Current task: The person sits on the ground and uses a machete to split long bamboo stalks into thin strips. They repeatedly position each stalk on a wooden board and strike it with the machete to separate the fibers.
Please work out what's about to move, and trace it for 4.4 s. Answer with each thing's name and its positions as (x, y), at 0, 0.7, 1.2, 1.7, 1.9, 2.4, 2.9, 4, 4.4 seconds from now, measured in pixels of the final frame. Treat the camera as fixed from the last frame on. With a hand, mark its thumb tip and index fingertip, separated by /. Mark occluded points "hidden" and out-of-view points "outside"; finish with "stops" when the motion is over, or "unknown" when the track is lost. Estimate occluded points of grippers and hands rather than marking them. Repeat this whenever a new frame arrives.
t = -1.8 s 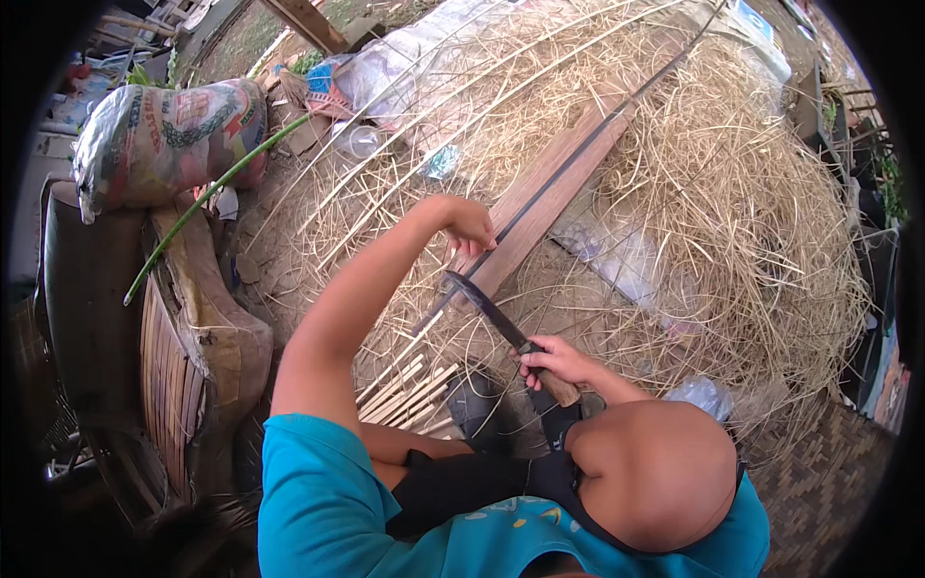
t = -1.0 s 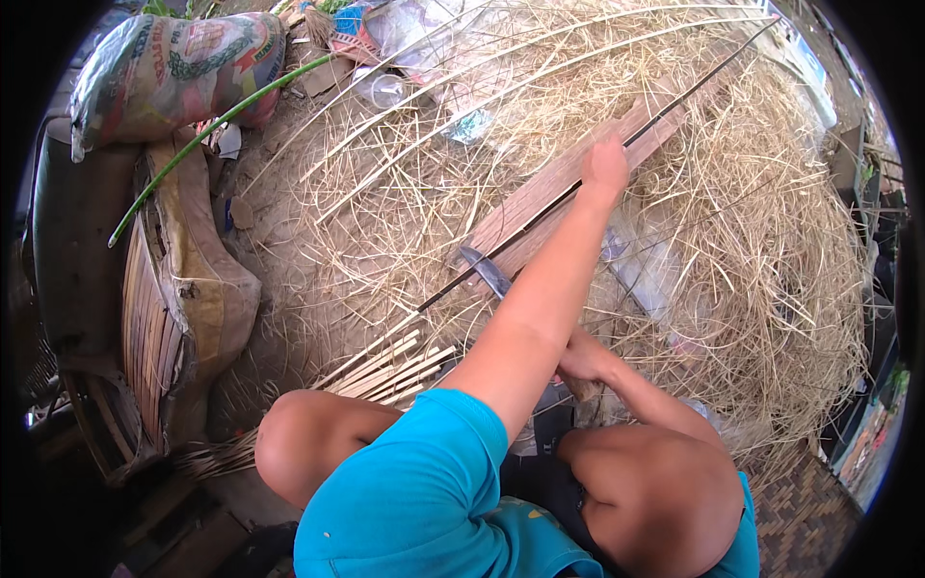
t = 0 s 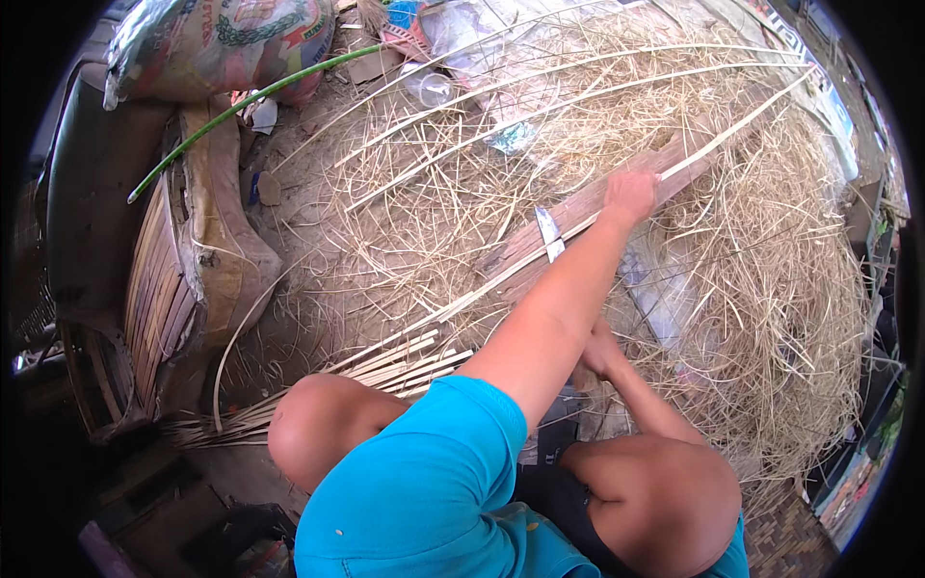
machete with wooden handle: (555, 249) (586, 231) (559, 269) (527, 285) (435, 375) (678, 239) (542, 286) (751, 251) (651, 233)
long thin bamboo strip: (593, 220) (614, 212) (633, 203) (640, 194) (631, 196) (666, 200) (654, 193) (642, 214) (631, 211)
left hand: (658, 176)/(650, 182) (672, 186)/(658, 192) (674, 186)/(656, 188) (668, 186)/(653, 187) (661, 194)/(644, 193) (490, 289)/(474, 304) (461, 298)/(448, 301) (432, 313)/(419, 320) (421, 310)/(413, 322)
right hand: (578, 306)/(569, 307) (574, 315)/(565, 309) (527, 357)/(539, 323) (531, 334)/(535, 318) (525, 335)/(525, 330) (658, 290)/(673, 267) (592, 299)/(600, 283) (719, 261)/(723, 258) (634, 268)/(640, 262)

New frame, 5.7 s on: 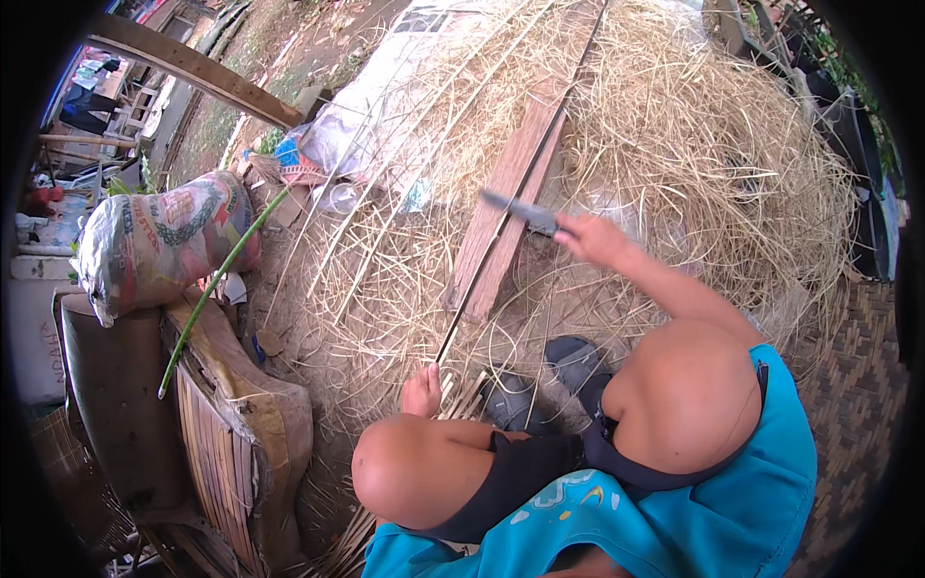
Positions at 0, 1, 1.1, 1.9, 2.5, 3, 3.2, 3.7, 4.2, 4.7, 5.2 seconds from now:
machete with wooden handle: (538, 218) (592, 145) (609, 134) (551, 200) (613, 135) (497, 293) (579, 165) (584, 149) (566, 178) (564, 173) (558, 191)
long thin bamboo strip: (529, 173) (519, 185) (520, 179) (521, 197) (523, 184) (522, 173) (532, 179) (516, 195) (518, 180) (513, 200) (523, 201)
left hand: (427, 375)/(428, 385) (420, 392)/(418, 403) (421, 384)/(419, 394) (423, 385)/(420, 400) (435, 369)/(434, 381) (437, 358)/(441, 371) (433, 365)/(437, 383) (424, 368)/(423, 385) (442, 347)/(442, 364) (426, 385)/(424, 399) (441, 360)/(430, 369)
right hand: (563, 222)/(562, 209) (594, 187)/(599, 180) (600, 170)/(607, 169) (571, 224)/(572, 209) (610, 170)/(617, 176) (542, 249)/(540, 230) (585, 192)/(588, 182) (598, 182)/(601, 176) (574, 209)/(576, 197) (583, 201)/(586, 195) (576, 222)/(578, 211)

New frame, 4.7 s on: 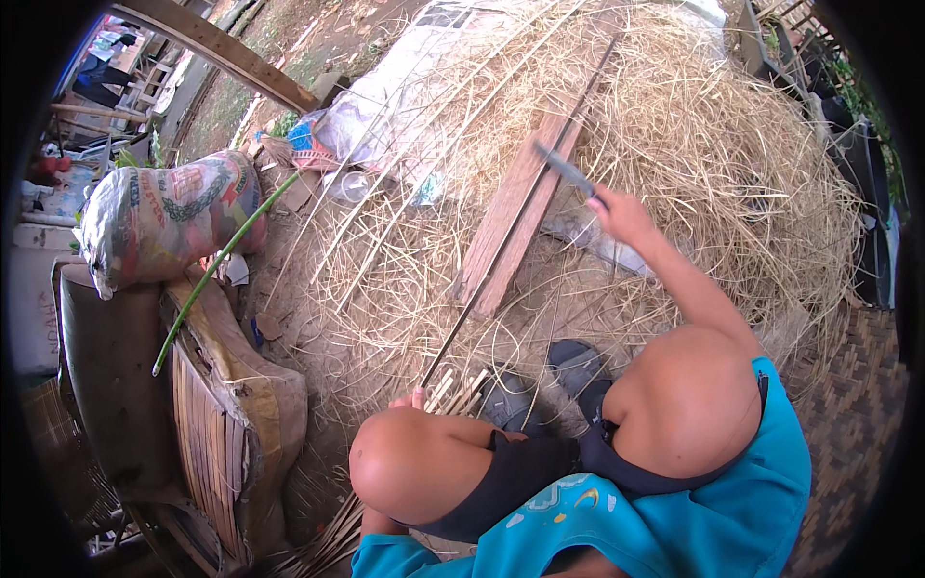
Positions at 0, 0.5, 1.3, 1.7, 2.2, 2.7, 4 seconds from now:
machete with wooden handle: (577, 179) (570, 196) (531, 247) (559, 203) (559, 203) (538, 228) (497, 300)
long thin bamboo strip: (525, 202) (534, 204) (515, 203) (519, 212) (518, 218) (523, 202) (511, 215)
left hand: (426, 379)/(423, 394) (443, 356)/(431, 364) (445, 336)/(448, 347) (444, 339)/(446, 360) (441, 352)/(440, 365) (452, 328)/(451, 343) (453, 346)/(449, 361)
right hand: (594, 209)/(597, 202) (586, 228)/(588, 218) (559, 256)/(560, 238) (561, 240)/(561, 224) (576, 229)/(579, 216) (570, 230)/(572, 219) (543, 280)/(540, 258)

